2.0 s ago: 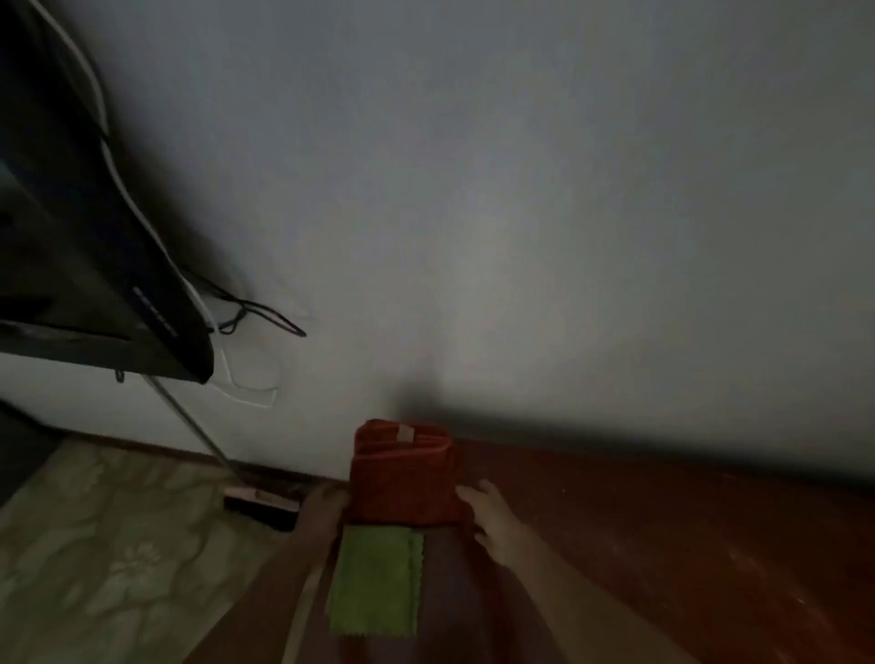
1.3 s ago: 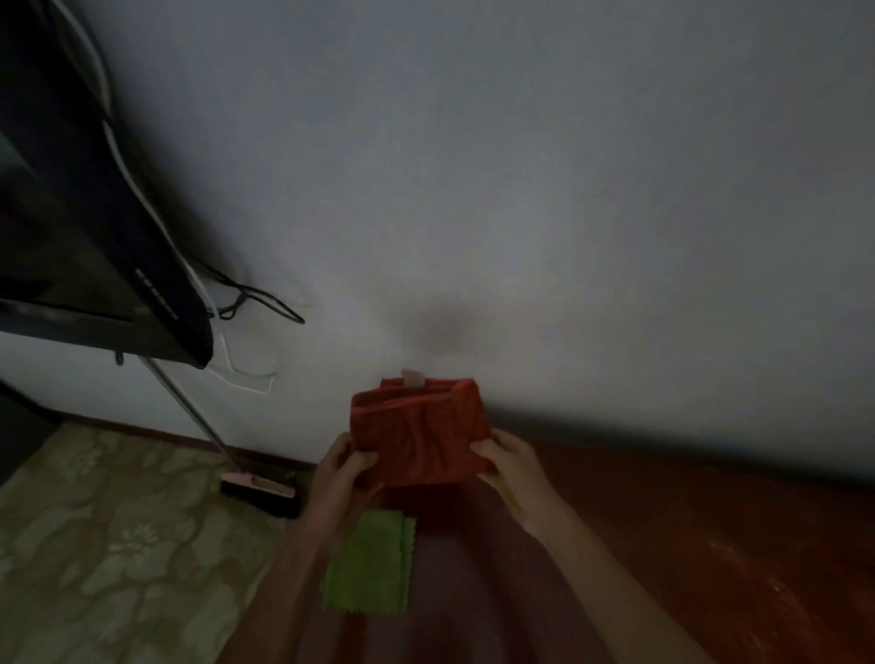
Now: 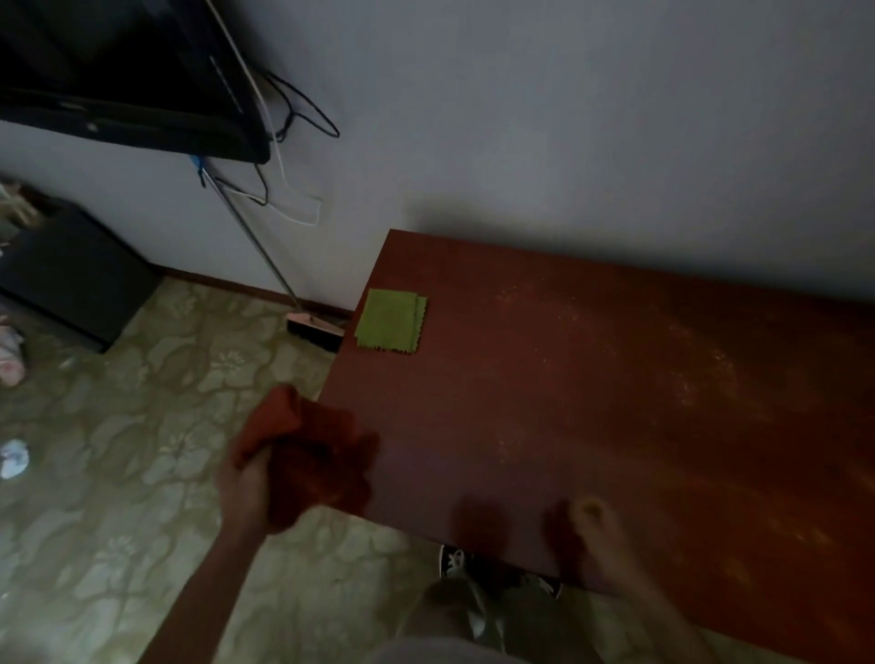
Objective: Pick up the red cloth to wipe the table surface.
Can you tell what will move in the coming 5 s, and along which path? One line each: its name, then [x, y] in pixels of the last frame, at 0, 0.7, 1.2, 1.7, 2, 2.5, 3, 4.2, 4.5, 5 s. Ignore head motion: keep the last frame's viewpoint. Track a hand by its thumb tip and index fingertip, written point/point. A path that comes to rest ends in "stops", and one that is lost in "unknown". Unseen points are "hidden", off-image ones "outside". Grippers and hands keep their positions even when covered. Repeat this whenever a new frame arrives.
red cloth: [301, 452] [337, 410] [501, 482] [336, 416] [359, 410] [663, 522] [462, 459] [609, 512] [619, 526] outside
left hand: [272, 445]/[268, 428] [361, 418]/[342, 394] [554, 574]/[545, 500] [373, 421]/[352, 387] [404, 421]/[386, 385] [718, 577]/[698, 509] [492, 484]/[476, 435] [642, 548]/[616, 493] [662, 544]/[621, 503] outside
right hand: [569, 521]/[565, 522] [601, 543]/[633, 549] [607, 547]/[634, 546] [664, 553]/[661, 552] [747, 574]/[769, 589] [743, 591]/[767, 595] [757, 600]/[768, 596] outside outside outside

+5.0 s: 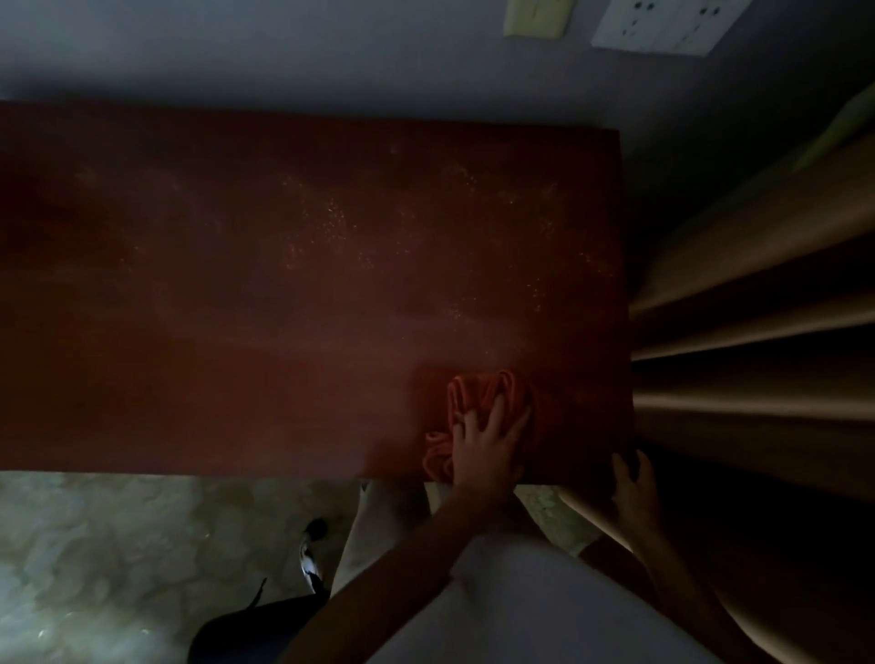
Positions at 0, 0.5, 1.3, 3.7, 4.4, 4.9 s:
red cloth: [479, 422] [222, 360] [510, 382] [481, 370] [171, 342] [591, 298]
left hand: [519, 498]/[516, 427] [261, 370]/[229, 333] [546, 448]/[547, 403] [459, 407]/[466, 358] [223, 343]/[181, 329] [625, 336]/[622, 308]
right hand: [614, 452]/[635, 447] [621, 458]/[637, 450] [620, 454]/[633, 444] [586, 420]/[582, 402] [593, 358]/[618, 345] [605, 344]/[629, 333]

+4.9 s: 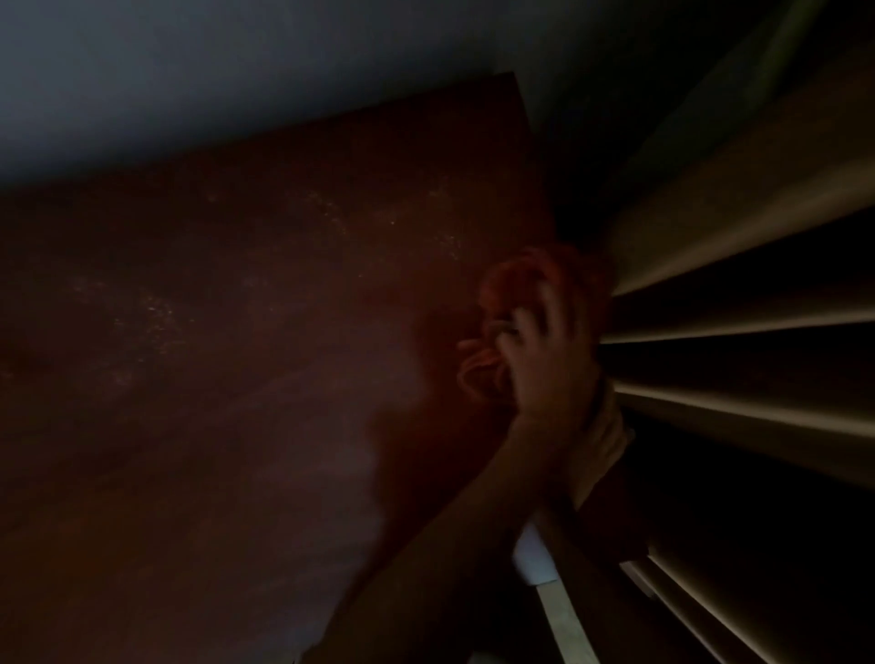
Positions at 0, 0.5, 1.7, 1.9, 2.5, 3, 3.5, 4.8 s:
red cloth: [530, 318] [432, 326] [30, 459] outside [48, 449] outside outside outside
left hand: [585, 363]/[575, 319] [472, 368]/[478, 321] [77, 479]/[50, 434] outside [83, 508]/[84, 439] outside outside outside
right hand: [563, 379]/[591, 351] [557, 410]/[605, 389] [442, 423]/[468, 377] [289, 440]/[306, 391] [169, 441]/[204, 388] outside outside outside

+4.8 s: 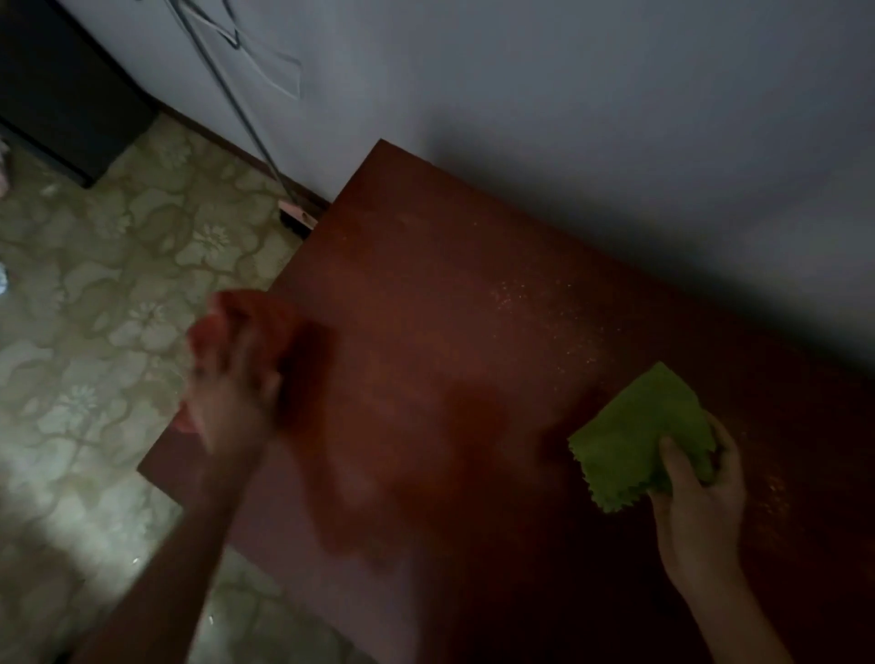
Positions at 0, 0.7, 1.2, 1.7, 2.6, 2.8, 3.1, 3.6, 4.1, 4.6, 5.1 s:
red cloth: [239, 353] [195, 355] [405, 486] [456, 459] [525, 461] [690, 498] [873, 564] [517, 362] [868, 582] outside [770, 375]
green cloth: [640, 435] [512, 385] [316, 313] [325, 326] stops
left hand: [270, 368]/[251, 323] [224, 373]/[199, 337] [457, 544]/[456, 514] [494, 557]/[500, 476] [576, 510]/[546, 449] [751, 563]/[725, 489] outside [556, 389]/[528, 349] outside outside [802, 410]/[777, 361]
right hand: [665, 428]/[698, 401] [523, 385]/[546, 349] [324, 307]/[329, 267] [554, 407]/[570, 365] outside outside outside outside outside outside outside

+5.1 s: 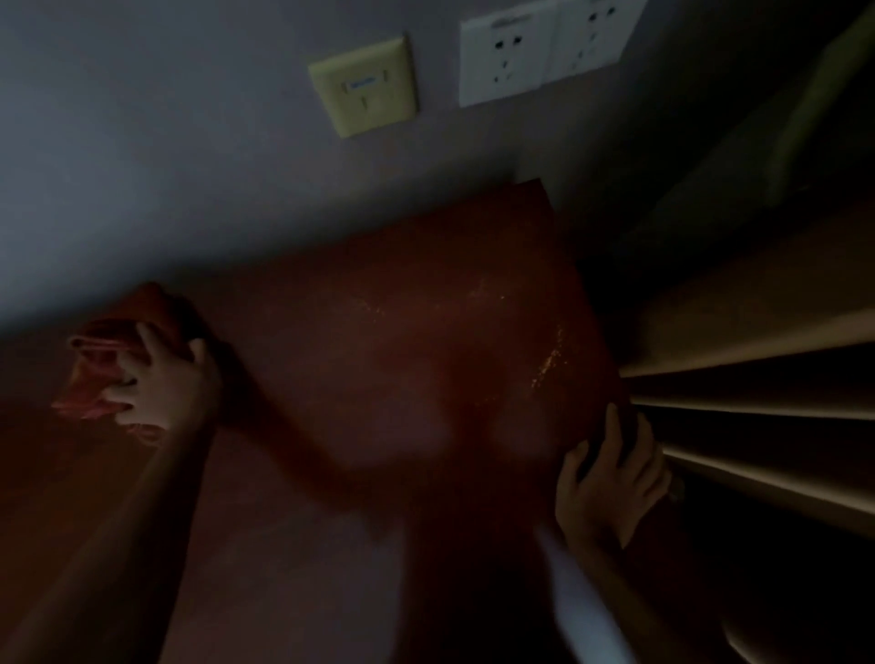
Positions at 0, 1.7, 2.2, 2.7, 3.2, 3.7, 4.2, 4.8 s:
red cloth: [123, 353] [701, 374] [333, 263] [676, 360] [227, 566] [284, 413] outside [150, 500]
left hand: [200, 341]/[148, 327] [724, 403]/[723, 350] [368, 280]/[335, 241] [682, 400]/[660, 353] [257, 663]/[265, 592] [281, 496]/[297, 431] outside [183, 585]/[194, 517]

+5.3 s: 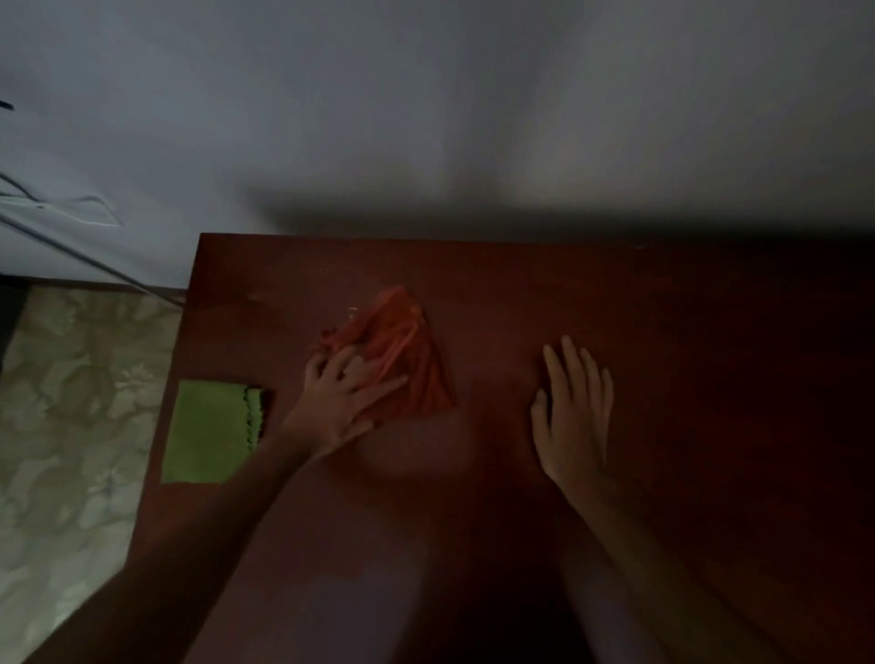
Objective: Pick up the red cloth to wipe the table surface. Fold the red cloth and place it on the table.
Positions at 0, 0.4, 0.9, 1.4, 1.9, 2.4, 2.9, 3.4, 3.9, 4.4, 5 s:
red cloth: [390, 356] [345, 266] [320, 264] [77, 275] [384, 314] [253, 268] [261, 278] [243, 278] [309, 411] [235, 331] [251, 278]
left hand: [374, 429]/[407, 369] [381, 326]/[377, 269] [324, 322]/[328, 270] [100, 287]/[78, 260] [384, 385]/[403, 327] [244, 313]/[260, 272] [188, 222]/[195, 224] [219, 299]/[202, 302] [266, 368]/[295, 384] [200, 316]/[191, 295] [215, 252]/[196, 217]
right hand: [546, 391]/[551, 351] [489, 350]/[498, 314] [494, 347]/[505, 313] [495, 348]/[505, 315] [498, 354]/[505, 314] [495, 352]/[504, 315] [441, 318]/[459, 289] [249, 267]/[307, 233] [313, 383]/[333, 362] [257, 315]/[281, 280] [279, 278]/[308, 233]

